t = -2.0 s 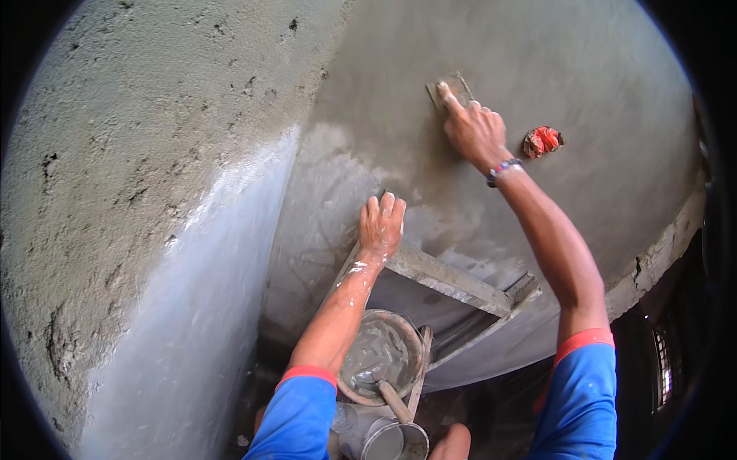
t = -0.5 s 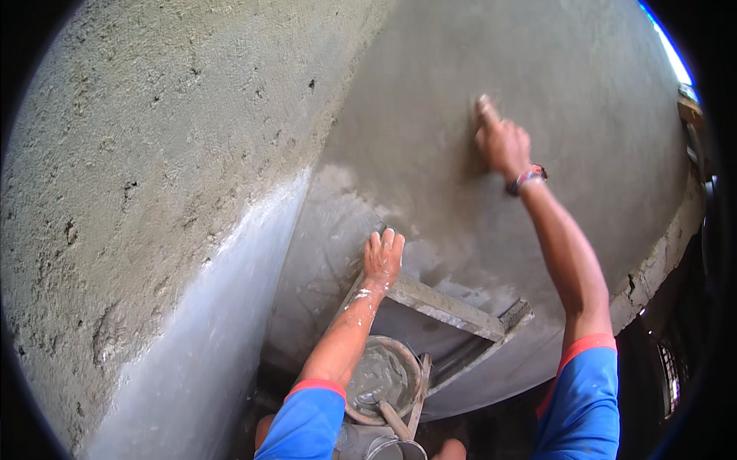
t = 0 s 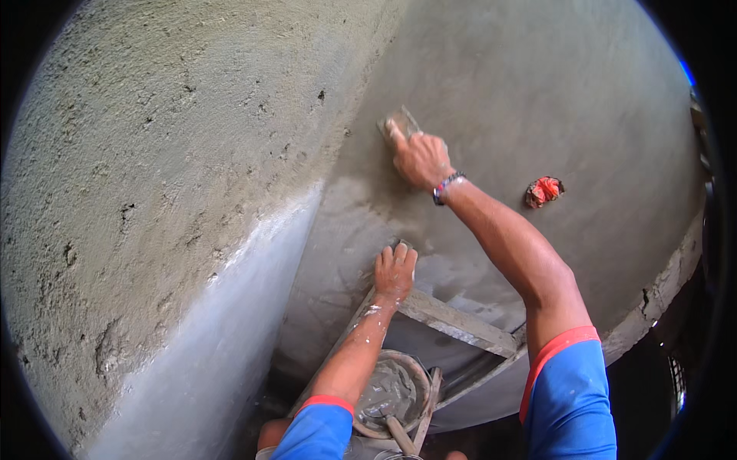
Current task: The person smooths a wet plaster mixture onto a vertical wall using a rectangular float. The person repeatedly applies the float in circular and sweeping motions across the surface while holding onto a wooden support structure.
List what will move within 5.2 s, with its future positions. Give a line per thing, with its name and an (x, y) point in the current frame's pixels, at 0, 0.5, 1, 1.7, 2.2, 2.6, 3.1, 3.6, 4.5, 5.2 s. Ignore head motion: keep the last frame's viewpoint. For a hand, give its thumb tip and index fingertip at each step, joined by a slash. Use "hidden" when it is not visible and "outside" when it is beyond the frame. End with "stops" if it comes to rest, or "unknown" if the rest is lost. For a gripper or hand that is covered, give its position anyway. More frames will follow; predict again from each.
rectangular plastering float: (408, 140) (476, 85) (488, 88) (559, 85) (475, 79) (468, 22) (644, 192) (565, 264) (525, 248) (492, 255)
left hand: (410, 263)/(410, 259) (410, 264)/(411, 260) (409, 261)/(409, 260) (413, 263)/(413, 260) (405, 261)/(405, 260) (404, 267)/(402, 267) (403, 264)/(403, 263) (394, 261)/(394, 259) stops
right hand: (407, 152)/(396, 122) (481, 80)/(483, 58) (489, 84)/(483, 55) (556, 74)/(560, 58) (477, 71)/(474, 51) (464, 8)/(469, 6) (644, 181)/(652, 164) (559, 271)/(564, 246) (515, 252)/(531, 224) (492, 260)/(497, 231)

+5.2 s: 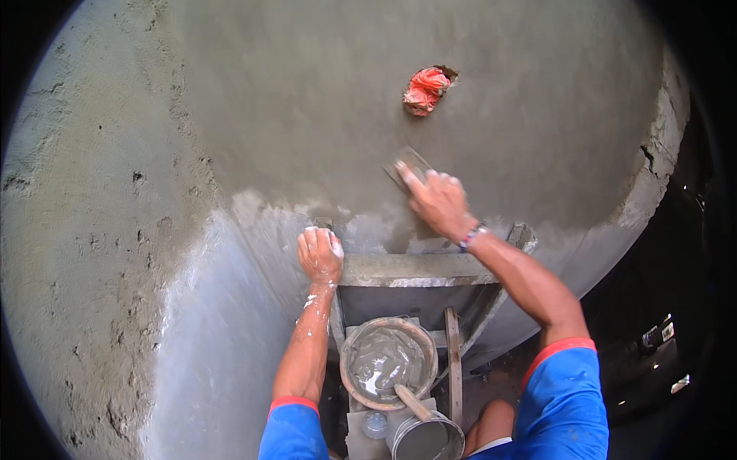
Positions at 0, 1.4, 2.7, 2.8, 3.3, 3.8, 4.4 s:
rectangular plastering float: (419, 184) (470, 185) (480, 164) (465, 206) (460, 191) (568, 148) (569, 149)
left hand: (330, 237)/(324, 236) (272, 233)/(258, 228) (405, 202)/(416, 169) (404, 201)/(415, 169) (391, 204)/(404, 175) (435, 217)/(449, 186) (485, 241)/(503, 216)
right hand: (425, 188)/(410, 156) (469, 197)/(454, 167) (475, 185)/(464, 155) (463, 212)/(444, 190) (460, 201)/(451, 172) (568, 144)/(582, 122) (566, 148)/(579, 125)

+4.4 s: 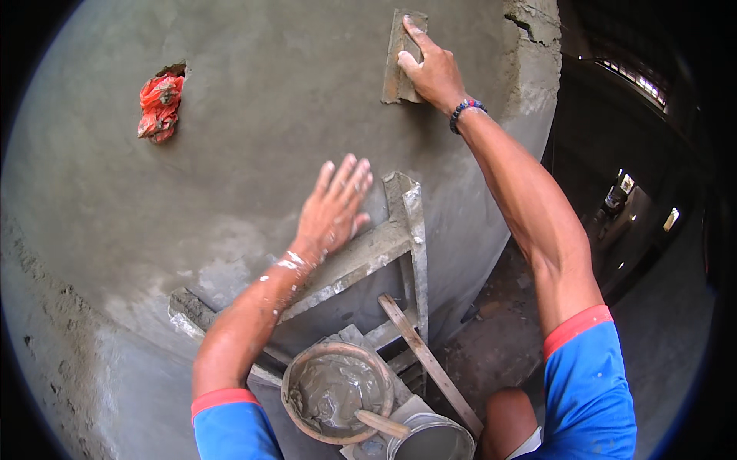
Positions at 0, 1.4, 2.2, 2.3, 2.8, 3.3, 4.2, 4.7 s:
rectangular plastering float: (405, 58) (413, 141) (443, 137) (410, 121) (394, 137) (474, 107) (396, 91) (371, 60)
left hand: (360, 217)/(366, 177) (335, 156)/(332, 113) (336, 150)/(335, 109) (330, 153)/(328, 111) (329, 155)/(327, 112) unknown
right hand: (400, 58)/(404, 24) (417, 152)/(386, 147) (453, 144)/(433, 127) (420, 136)/(401, 115) (400, 153)/(372, 138) (474, 97)/(484, 77) (399, 97)/(402, 67) (367, 60)/(365, 30)

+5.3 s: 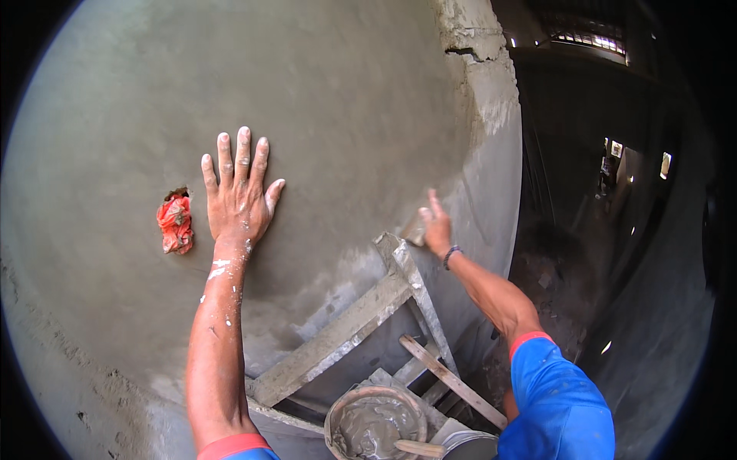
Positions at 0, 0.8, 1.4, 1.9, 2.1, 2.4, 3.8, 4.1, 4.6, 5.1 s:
rectangular plastering float: (419, 222) (363, 83) (360, 125) (326, 123) (361, 67) (416, 155) (362, 76) (358, 78) (359, 79) (259, 83)
right hand: (422, 207)/(430, 187) (355, 84)/(348, 58) (354, 118)/(341, 95) (331, 125)/(312, 104) (357, 60)/(354, 38) (418, 134)/(424, 114) (359, 65)/(363, 40) (359, 67)/(363, 43) (358, 66)/(361, 42) (252, 70)/(243, 43)

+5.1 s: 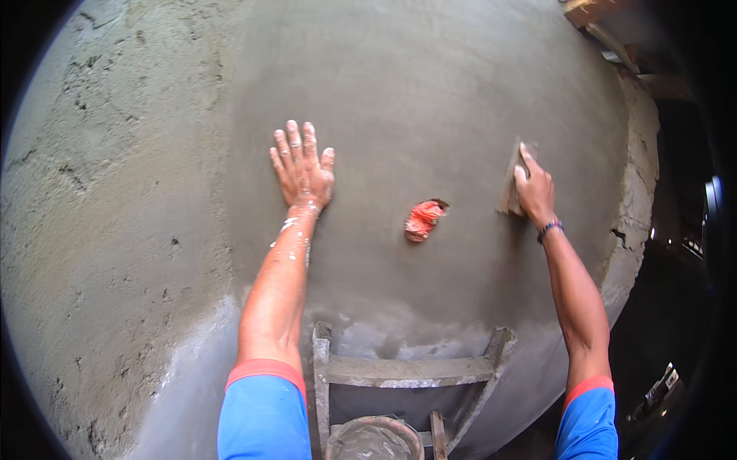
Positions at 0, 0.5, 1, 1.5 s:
rectangular plastering float: (518, 178) (451, 140) (558, 276) (562, 250)
left hand: (327, 150)/(304, 124) (322, 151)/(303, 125) (329, 157)/(309, 131) (319, 172)/(302, 146)
right hand: (521, 168)/(524, 143) (451, 143)/(435, 124) (555, 266)/(566, 253) (565, 245)/(573, 229)

